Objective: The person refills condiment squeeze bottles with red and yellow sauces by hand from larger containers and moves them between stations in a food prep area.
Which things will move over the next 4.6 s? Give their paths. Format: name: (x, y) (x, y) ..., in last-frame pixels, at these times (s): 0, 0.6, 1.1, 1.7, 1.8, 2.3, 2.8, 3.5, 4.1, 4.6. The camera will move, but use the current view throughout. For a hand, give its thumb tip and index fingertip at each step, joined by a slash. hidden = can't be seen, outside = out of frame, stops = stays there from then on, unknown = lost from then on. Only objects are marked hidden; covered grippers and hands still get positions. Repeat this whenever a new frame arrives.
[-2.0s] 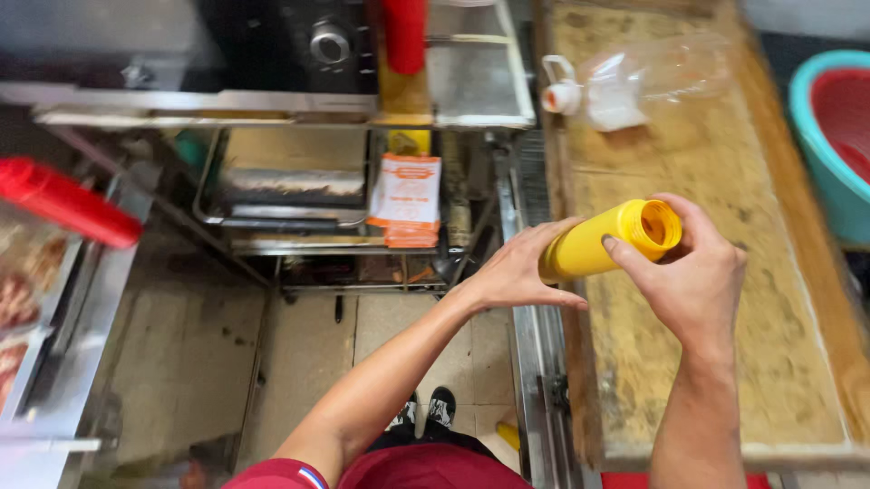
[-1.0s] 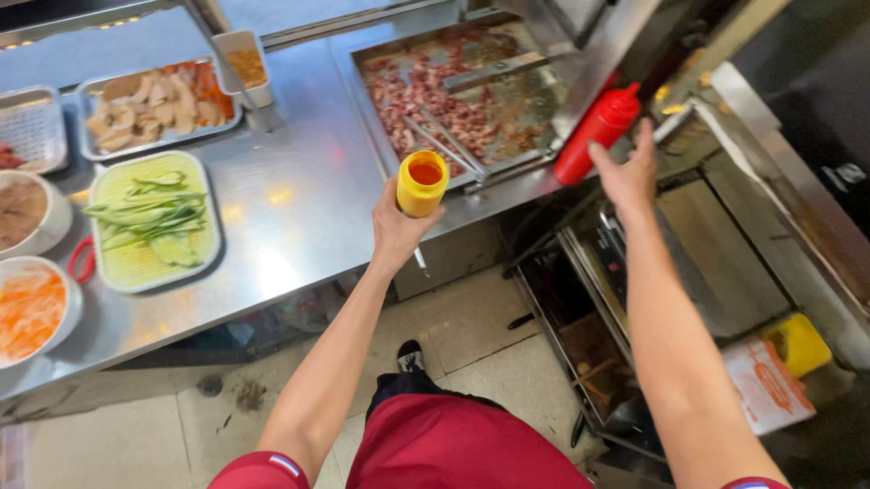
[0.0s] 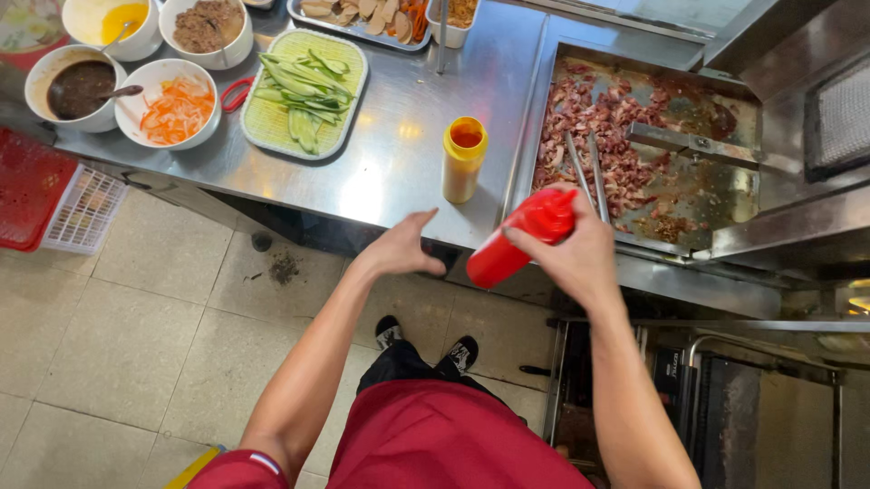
yellow squeeze bottle: (464, 160) (464, 160) (464, 160) (464, 160) (464, 160) (464, 160) (464, 160) (464, 160) (465, 148) (447, 92)
red squeeze bottle: (517, 240) (319, 229) (290, 215) (295, 210) (296, 204) (298, 223) (307, 214) (307, 170) (377, 140) (388, 129)
red nozzle cap: (555, 208) (313, 199) (328, 203) (337, 190) (324, 182) (311, 199) (322, 187) (395, 136) hidden hidden
left hand: (447, 259)/(432, 190) (338, 247)/(340, 206) (310, 243)/(320, 201) (317, 234)/(321, 192) (321, 227)/(323, 186) (306, 242)/(328, 202) (311, 237)/(322, 199) (324, 194)/(313, 140) (389, 160)/(379, 112) (398, 154)/(388, 107)
right hand: (511, 233)/(544, 192) (298, 214)/(319, 171) (313, 217)/(335, 192) (324, 199)/(345, 177) (316, 206)/(322, 167) (336, 223)/(295, 197) (320, 214)/(320, 178) (394, 183)/(403, 147) (437, 176)/(468, 146) (479, 119)/(469, 74)

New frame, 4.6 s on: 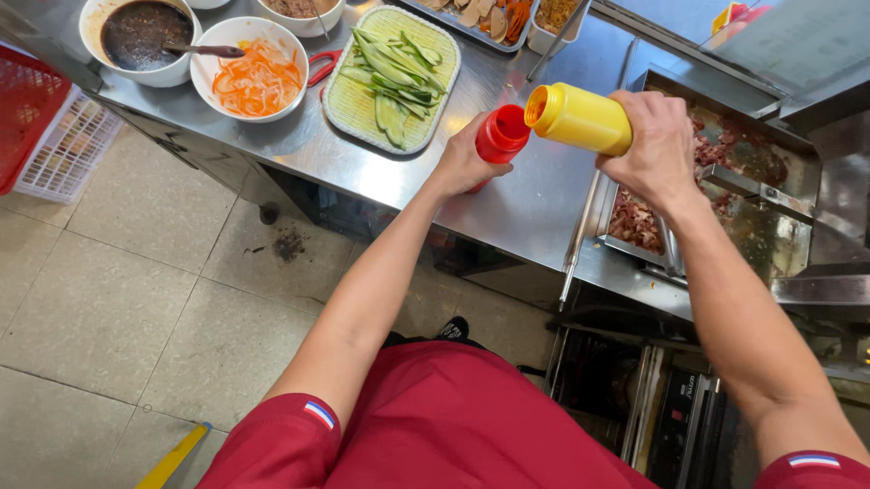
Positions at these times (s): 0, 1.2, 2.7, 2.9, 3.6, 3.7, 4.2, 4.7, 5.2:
yellow squeeze bottle: (587, 120) (609, 93) (607, 78) (606, 75) (604, 74) (604, 74) (603, 70) (600, 67) (597, 61)
right hand: (608, 151)/(611, 105) (632, 100)/(610, 60) (634, 82)/(598, 50) (643, 76)/(598, 47) (644, 77)/(594, 48) (643, 77)/(594, 48) (636, 75)/(589, 39) (634, 65)/(579, 39) (617, 52)/(573, 37)

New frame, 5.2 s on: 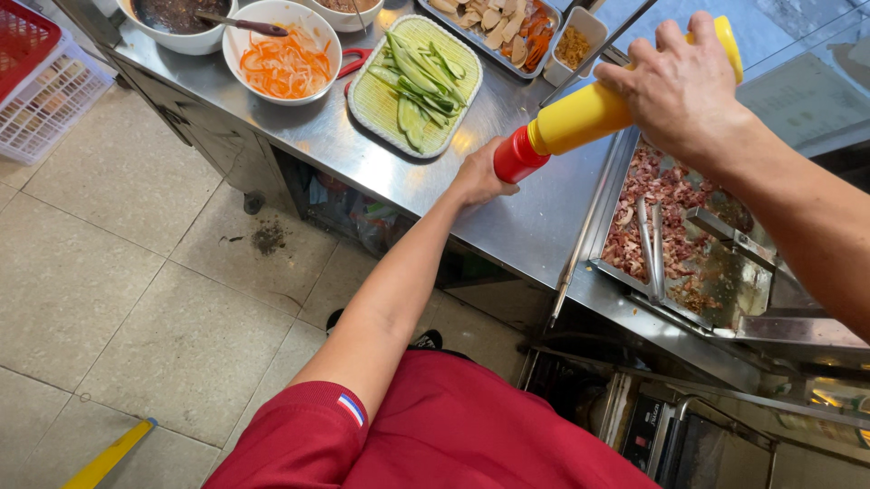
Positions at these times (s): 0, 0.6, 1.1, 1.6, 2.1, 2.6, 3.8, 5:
yellow squeeze bottle: (625, 95) (618, 89) (617, 88) (618, 87) (620, 93) (610, 133) (623, 114) (556, 235)
left hand: (516, 193)/(515, 147) (517, 193)/(515, 148) (516, 193)/(515, 149) (516, 193)/(514, 150) (515, 194)/(514, 149) (516, 193)/(514, 149) (514, 192)/(514, 151) (476, 214)/(462, 165)
right hand: (640, 91)/(602, 71) (630, 91)/(596, 71) (628, 86)/(591, 65) (618, 85)/(591, 69) (632, 95)/(600, 78) (634, 156)/(618, 109) (666, 137)/(609, 95) (538, 251)/(558, 204)

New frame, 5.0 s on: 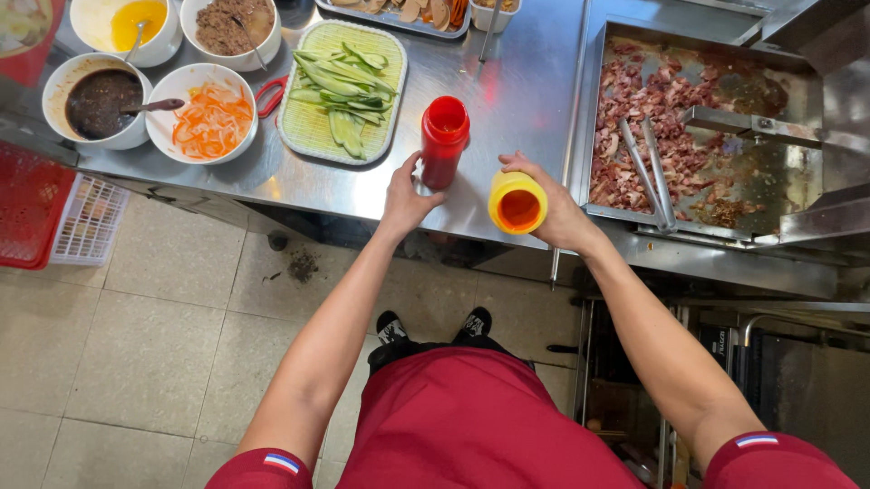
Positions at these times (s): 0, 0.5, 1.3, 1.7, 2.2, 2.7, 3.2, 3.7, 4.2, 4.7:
yellow squeeze bottle: (517, 198) (535, 178) stops
large clear jug of orange-red sauce: hidden hidden hidden (303, 200) (303, 200) (304, 210) (269, 324) (356, 412) (741, 416) (769, 133)
left hand: (443, 197)/(416, 152) (440, 220)/(418, 191) (320, 249)/(318, 232) (242, 292)/(247, 283) (283, 278)/(282, 268) (309, 313)/(309, 303) (334, 308)/(300, 277) (437, 332)/(418, 291) (643, 210)/(642, 173) (641, 85)/(622, 49)
right hand: (503, 221)/(504, 167) (511, 212)/(517, 167) (508, 245)/(554, 220) (366, 278)/(367, 260) (329, 195)/(336, 186) (335, 215)/(336, 204) (318, 276)/(326, 269) (528, 351)/(536, 313) (678, 415)/(648, 329) (817, 183)/(794, 69)

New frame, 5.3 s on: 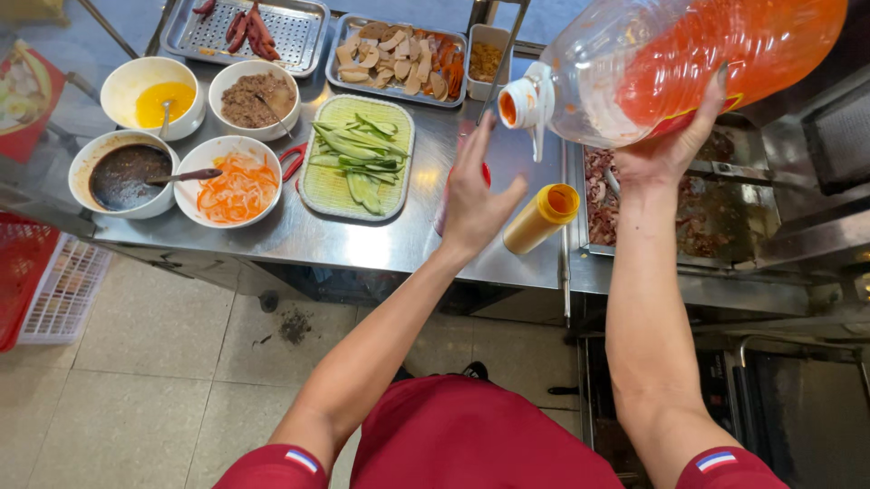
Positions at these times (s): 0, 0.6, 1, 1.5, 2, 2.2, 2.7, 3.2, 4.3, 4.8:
large clear jug of orange-red sauce: (687, 61) (615, 83) (564, 102) (556, 99) (550, 99) (553, 97) (552, 95) (548, 95) (543, 96) (538, 98)
left hand: (516, 178)/(482, 115) (563, 211)/(509, 158) (577, 212)/(503, 156) (589, 208)/(504, 150) (589, 206)/(503, 145) (589, 203)/(503, 143) (589, 202)/(502, 143) (588, 203)/(504, 149) stops
right hand: (719, 89)/(683, 42) (672, 85)/(678, 35) (653, 88)/(635, 47) (665, 73)/(649, 32) (661, 75)/(646, 33) (662, 68)/(649, 31) (653, 67)/(651, 28) (657, 73)/(650, 25) (651, 68)/(644, 25) (646, 66)/(637, 33)

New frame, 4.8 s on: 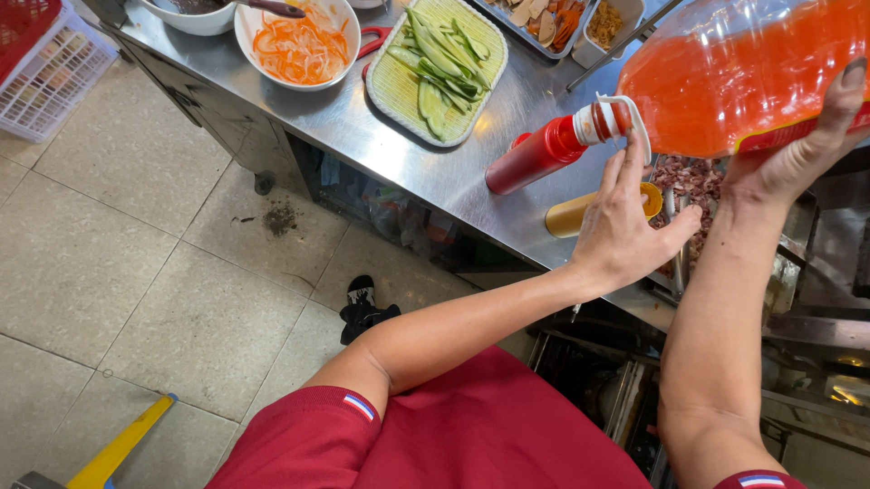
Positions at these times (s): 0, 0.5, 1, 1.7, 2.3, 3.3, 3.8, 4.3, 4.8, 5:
large clear jug of orange-red sauce: (752, 75) (750, 76) (748, 73) (746, 72) (749, 75) (767, 99) (760, 101) (831, 153) (813, 345) (781, 407)
left hand: (695, 216)/(627, 121) (696, 217)/(626, 117) (696, 216)/(625, 119) (697, 213)/(626, 121) (701, 216)/(628, 124) (726, 200)/(663, 113) (734, 191)/(675, 102) (846, 223)/(840, 125) outside outside
right hand: (841, 94)/(840, 53) (837, 97)/(841, 59) (839, 93)/(831, 47) (839, 97)/(835, 49) (839, 92)/(831, 54) (815, 118)/(777, 85) (804, 114)/(765, 89) (846, 197)/(810, 168) (811, 413)/(792, 372) (771, 478)/(759, 409)

